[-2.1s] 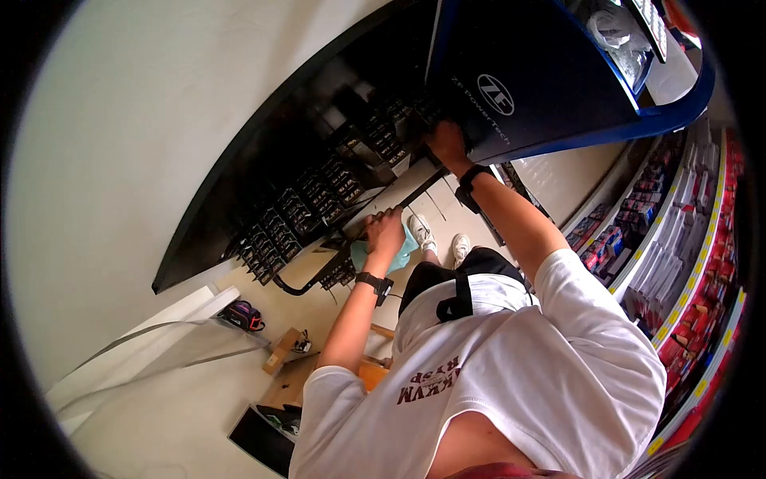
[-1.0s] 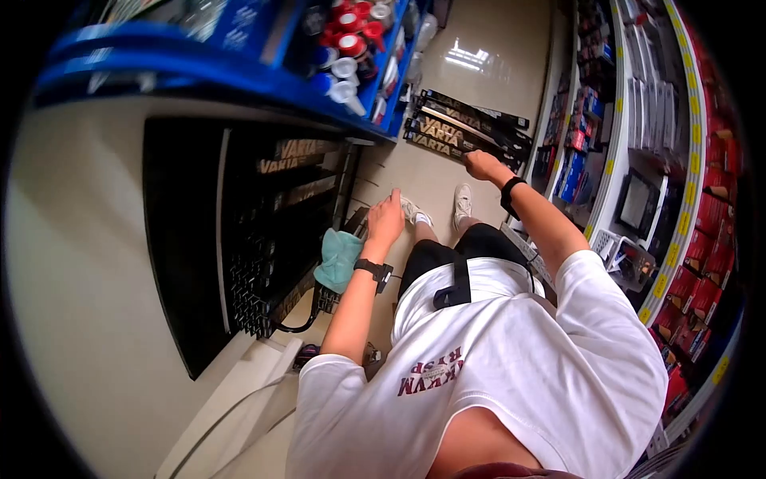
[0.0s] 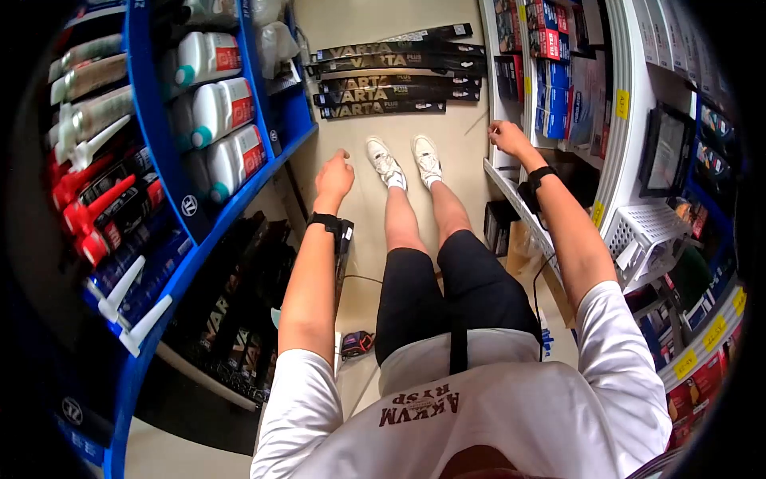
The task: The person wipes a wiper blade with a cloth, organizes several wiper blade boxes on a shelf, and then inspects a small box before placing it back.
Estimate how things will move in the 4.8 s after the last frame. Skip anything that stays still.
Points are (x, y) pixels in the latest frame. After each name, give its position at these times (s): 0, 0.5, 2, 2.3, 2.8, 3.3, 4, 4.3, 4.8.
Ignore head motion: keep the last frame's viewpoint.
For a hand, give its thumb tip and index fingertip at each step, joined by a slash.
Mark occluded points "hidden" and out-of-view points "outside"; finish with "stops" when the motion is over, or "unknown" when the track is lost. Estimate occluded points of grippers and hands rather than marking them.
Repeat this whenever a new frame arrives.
teal cleaning cloth: (276, 317) (276, 317) (276, 317) (276, 317) (276, 317) (276, 317) (276, 317) (301, 328) (319, 328)
long black VARTA wiper blade box: (400, 92) (400, 92) (391, 94) (377, 64) (412, 51) (354, 120) (368, 280) (359, 306) (355, 326)
left hand: (348, 165)/(348, 155) (349, 140)/(352, 136) (341, 123)/(344, 119) (352, 129)/(355, 122) (355, 182)/(356, 158) (360, 267)/(330, 242) (375, 323)/(366, 315) (380, 340)/(373, 334) (373, 353)/(368, 347)
right hand: (492, 134)/(493, 133) (472, 123)/(473, 120) (439, 117)/(435, 97) (432, 131)/(434, 104) (402, 165)/(402, 117) (352, 238)/(351, 182) (373, 291)/(384, 281) (319, 336)/(291, 338) (325, 344)/(306, 332)

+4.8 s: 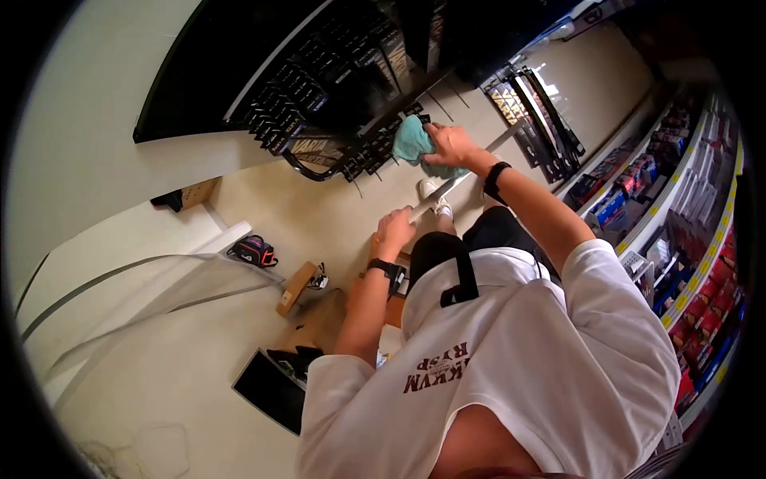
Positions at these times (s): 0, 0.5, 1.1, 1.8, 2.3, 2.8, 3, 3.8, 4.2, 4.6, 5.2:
teal cleaning cloth: (416, 145) (464, 165) (515, 159) (587, 157) (600, 158) (521, 147) (509, 149) (555, 179) (581, 175) (552, 156) (514, 149)
long black VARTA wiper blade box: (464, 170) (519, 157) (557, 158) (539, 162) (508, 145) (512, 151) (520, 151) (494, 167) (501, 155) (511, 141) (516, 147)
left hand: (411, 221)/(409, 213) (437, 186)/(435, 182) (470, 173)/(470, 163) (435, 176)/(452, 158) (412, 163)/(430, 133) (448, 142)/(462, 122) (455, 135)/(475, 121) (396, 143)/(421, 123) (409, 128)/(429, 113) (463, 109)/(481, 98) (484, 111)/(510, 108)
right hand: (424, 154)/(429, 127) (481, 190)/(463, 152) (515, 167)/(501, 152) (585, 162)/(578, 146) (599, 163)/(591, 140) (523, 163)/(509, 117) (507, 160)/(492, 116) (557, 188)/(545, 159) (582, 173)/(575, 147) (559, 160)/(537, 136) (525, 156)/(497, 137)

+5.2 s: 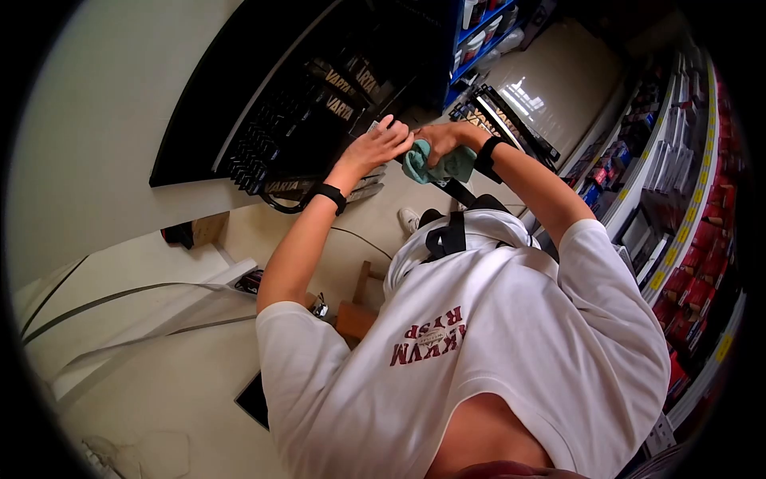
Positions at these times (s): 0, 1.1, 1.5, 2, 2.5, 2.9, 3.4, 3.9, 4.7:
teal cleaning cloth: (436, 164) (440, 141) (450, 133) (412, 154) (446, 143) (459, 138) (436, 174) (432, 183) (354, 162)
long black VARTA wiper blade box: (421, 162) (409, 126) (395, 147) (383, 183) (363, 200) (361, 210) (346, 205) (330, 215) (313, 247)
left hand: (388, 138)/(409, 130) (407, 168)/(390, 142) (390, 177)/(381, 156) (381, 188)/(380, 172) (365, 206)/(365, 186) (359, 218)/(359, 195) (346, 203)/(346, 186) (326, 211)/(330, 197) (324, 240)/(321, 228)
right hand: (435, 168)/(414, 157) (439, 129)/(424, 116) (440, 117)/(439, 104) (417, 178)/(382, 161) (458, 152)/(420, 141) (471, 149)/(441, 133) (428, 182)/(402, 154) (425, 195)/(395, 167) (355, 164)/(327, 154)

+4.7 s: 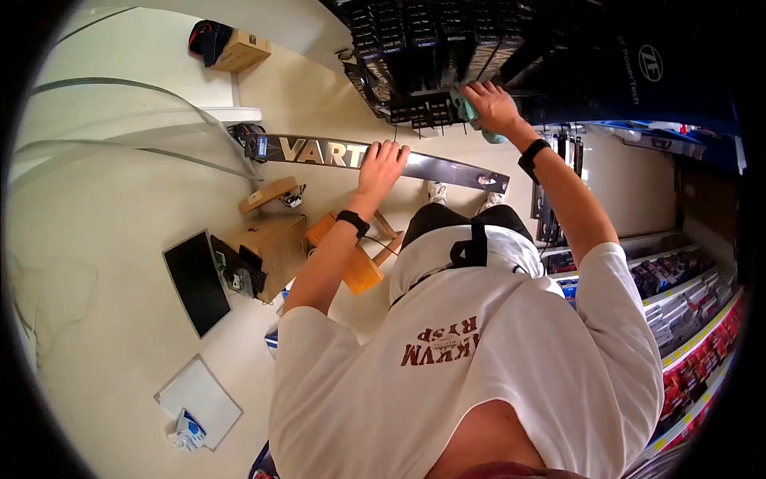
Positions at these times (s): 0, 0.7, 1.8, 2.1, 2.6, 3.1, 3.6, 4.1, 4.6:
long black VARTA wiper blade box: (377, 158) (414, 146) (552, 144) (550, 144) (506, 166) (489, 165) (460, 163) (433, 169) (433, 174)
left hand: (394, 160)/(402, 146) (432, 154)/(443, 143) (479, 179)/(486, 148) (462, 163)/(477, 139) (421, 172)/(441, 157) (416, 180)/(420, 165) (432, 183)/(429, 162) (435, 172)/(426, 161) (434, 173)/(431, 161)
right hand: (477, 117)/(462, 87) (454, 171)/(450, 132) (508, 161)/(511, 149) (526, 151)/(521, 149) (598, 157)/(588, 155) (576, 141)/(570, 139) (475, 153)/(486, 142) (436, 171)/(444, 153) (438, 176)/(446, 163)

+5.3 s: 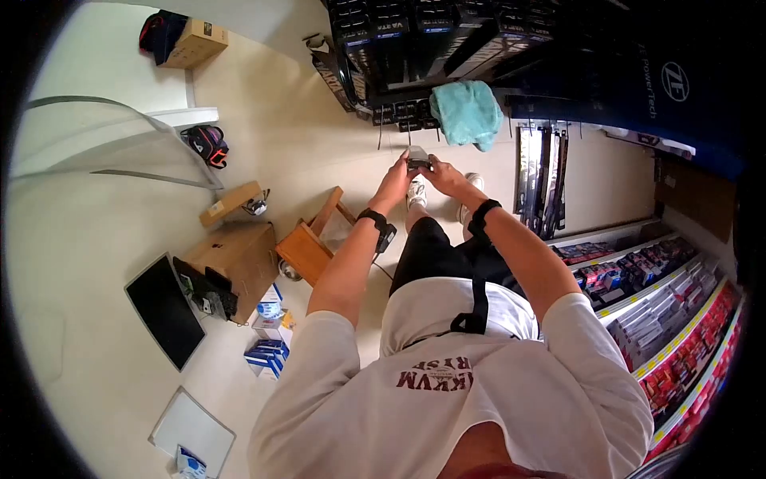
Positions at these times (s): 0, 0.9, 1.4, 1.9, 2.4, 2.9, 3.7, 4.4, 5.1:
long black VARTA wiper blade box: (418, 160) (406, 152) (406, 146) (404, 144) (398, 137) (398, 137) (398, 137) hidden hidden
left hand: (418, 169)/(408, 149) (407, 154)/(399, 144) (406, 146)/(400, 140) (404, 143)/(401, 133) (408, 144)/(399, 141) (394, 166)/(392, 157) (497, 187)/(497, 187) (550, 175)/(548, 175) (540, 153)/(537, 154)
right hand: (420, 166)/(428, 160) (413, 145)/(418, 148) (413, 138)/(418, 148) (413, 136)/(415, 145) (411, 146)/(419, 145) (472, 186)/(473, 177) (524, 250)/(525, 245) (554, 251)/(552, 247) (538, 236)/(535, 234)

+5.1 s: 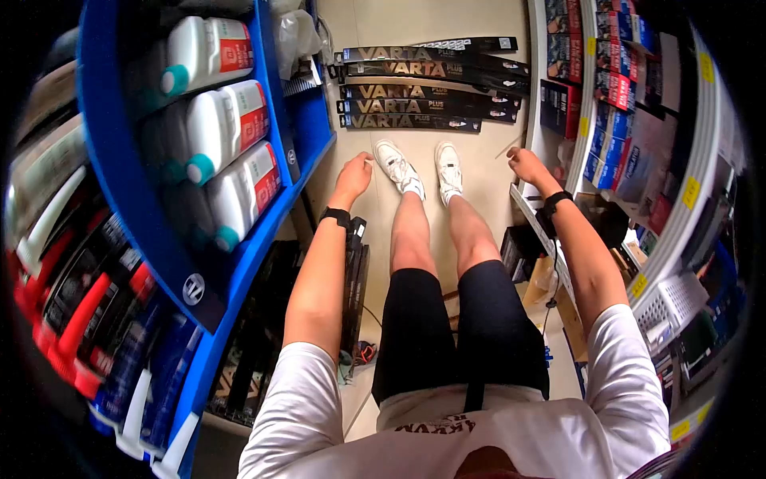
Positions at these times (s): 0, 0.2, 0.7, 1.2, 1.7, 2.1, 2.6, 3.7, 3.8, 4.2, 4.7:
long black VARTA wiper blade box: (426, 107) (426, 107) (427, 106) (428, 108) (430, 117) (427, 116) (439, 152) (368, 369) (367, 370) (375, 381) (398, 387)
left hand: (367, 163)/(371, 156) (361, 145)/(364, 139) (346, 116)/(342, 104) (349, 114)/(340, 102) (333, 90)/(323, 90) (328, 78)/(324, 77) (421, 152)/(397, 122) (388, 368)/(351, 359) (392, 365)/(366, 357) (391, 391)/(376, 395) (407, 396)/(396, 387)
right hand: (511, 160)/(509, 154) (514, 151)/(513, 144) (507, 121)/(514, 115) (511, 118)/(521, 112) (528, 155)/(533, 145) (518, 168)/(526, 157) (489, 177)/(485, 126) (398, 384)/(387, 354) (386, 396)/(378, 373) (406, 329)/(392, 321) (398, 353)/(394, 354)

